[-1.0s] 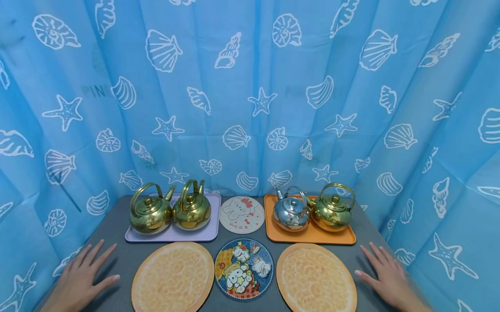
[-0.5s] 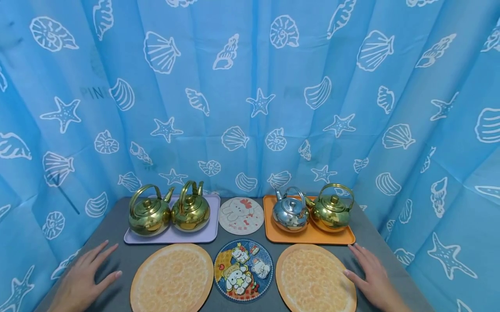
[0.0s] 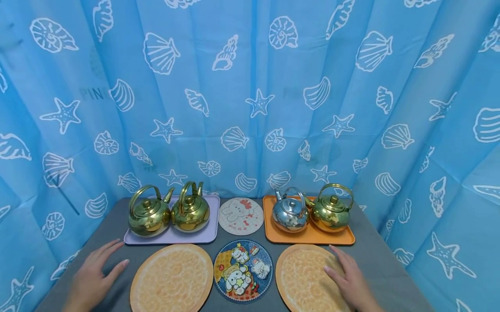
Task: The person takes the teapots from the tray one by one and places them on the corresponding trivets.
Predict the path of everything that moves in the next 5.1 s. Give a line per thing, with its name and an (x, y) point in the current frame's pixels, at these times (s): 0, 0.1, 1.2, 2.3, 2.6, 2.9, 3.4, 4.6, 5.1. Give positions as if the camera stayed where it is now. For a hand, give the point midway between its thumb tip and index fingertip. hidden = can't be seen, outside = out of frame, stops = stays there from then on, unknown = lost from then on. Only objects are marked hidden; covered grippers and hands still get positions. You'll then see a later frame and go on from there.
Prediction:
left hand: (130, 251) (132, 250) (142, 240) (137, 220) (136, 215) (135, 207) (133, 199) (141, 201) (141, 201)
right hand: (331, 254) (327, 254) (294, 249) (261, 243) (255, 242) (247, 239) (236, 235) (221, 235) (219, 236)

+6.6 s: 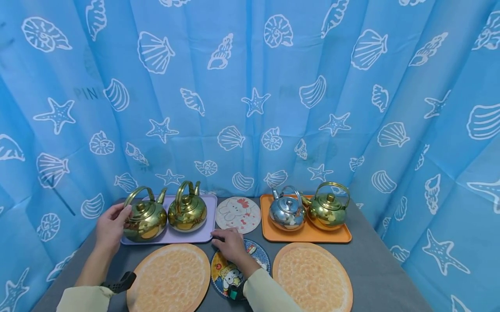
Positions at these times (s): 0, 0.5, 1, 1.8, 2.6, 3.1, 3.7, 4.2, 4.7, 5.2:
large gold teapot: (145, 219) (144, 223) (143, 229) (144, 243) (149, 253) (152, 258) (155, 262) (161, 265) (164, 268) (165, 270)
left hand: (135, 205) (132, 210) (132, 218) (132, 233) (138, 244) (145, 248) (147, 253) (160, 257) (164, 260) (168, 261)

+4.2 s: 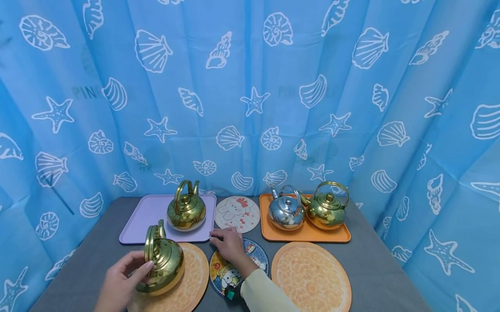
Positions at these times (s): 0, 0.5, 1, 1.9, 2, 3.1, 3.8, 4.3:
left hand: (158, 256) (162, 259) (166, 261) (143, 252) (142, 252) (133, 243) (127, 239) (127, 236)

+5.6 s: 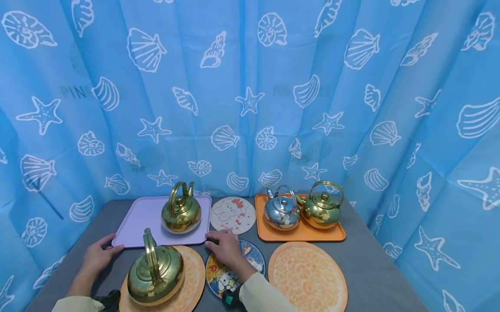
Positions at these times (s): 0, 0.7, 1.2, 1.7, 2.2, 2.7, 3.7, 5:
right hand: (211, 237) (208, 226) (196, 212) (189, 201) (185, 200) (181, 201) (180, 200) (191, 199)

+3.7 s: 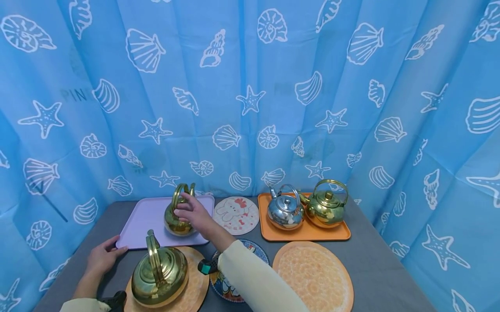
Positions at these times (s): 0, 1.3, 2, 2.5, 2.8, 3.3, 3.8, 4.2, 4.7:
small gold teapot: (182, 216) (190, 221) (190, 222) (189, 222) (190, 222) (193, 222) (199, 221) (207, 215) (216, 213)
right hand: (182, 202) (193, 200) (195, 200) (195, 202) (195, 203) (199, 201) (204, 198) (213, 193) (222, 192)

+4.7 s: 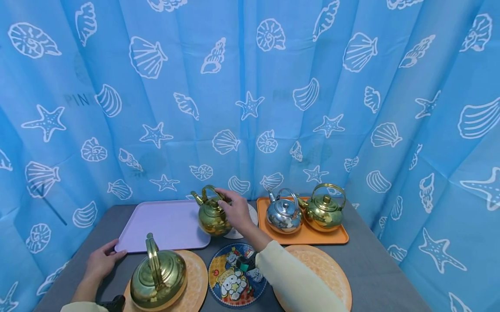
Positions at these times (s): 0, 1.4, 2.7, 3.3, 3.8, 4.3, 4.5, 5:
small gold teapot: (215, 216) (232, 212) stops
right hand: (221, 195) (239, 192) (245, 194) (255, 198) (263, 212) (278, 224) (284, 229) (301, 236)

